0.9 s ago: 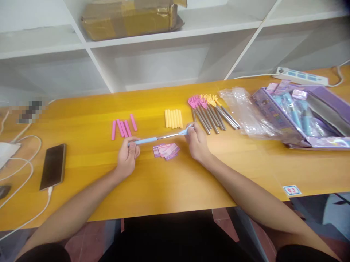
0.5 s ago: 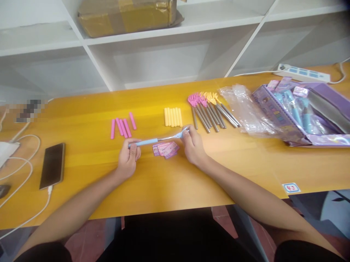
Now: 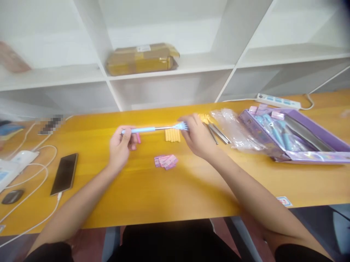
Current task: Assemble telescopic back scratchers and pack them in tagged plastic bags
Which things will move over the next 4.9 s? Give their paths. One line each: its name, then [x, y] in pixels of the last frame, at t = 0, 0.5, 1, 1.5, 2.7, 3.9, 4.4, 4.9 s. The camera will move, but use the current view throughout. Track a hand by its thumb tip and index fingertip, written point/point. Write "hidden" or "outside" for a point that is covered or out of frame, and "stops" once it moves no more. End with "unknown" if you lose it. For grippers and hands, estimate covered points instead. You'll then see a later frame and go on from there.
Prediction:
blue telescopic back scratcher: [155, 129] [147, 118] [149, 123] [146, 131] [168, 100] [142, 128] stops
left hand: [131, 128]/[134, 130] [118, 125]/[122, 118] [129, 132]/[132, 137] [146, 132]/[149, 136] [51, 120]/[48, 127] [119, 138]/[124, 144] unknown
right hand: [182, 129]/[178, 122] [184, 116]/[175, 114] [183, 117]/[177, 123] [168, 128]/[164, 129] [263, 85]/[270, 84] [166, 122]/[161, 125] [168, 122]/[163, 126] [166, 125]/[162, 129]

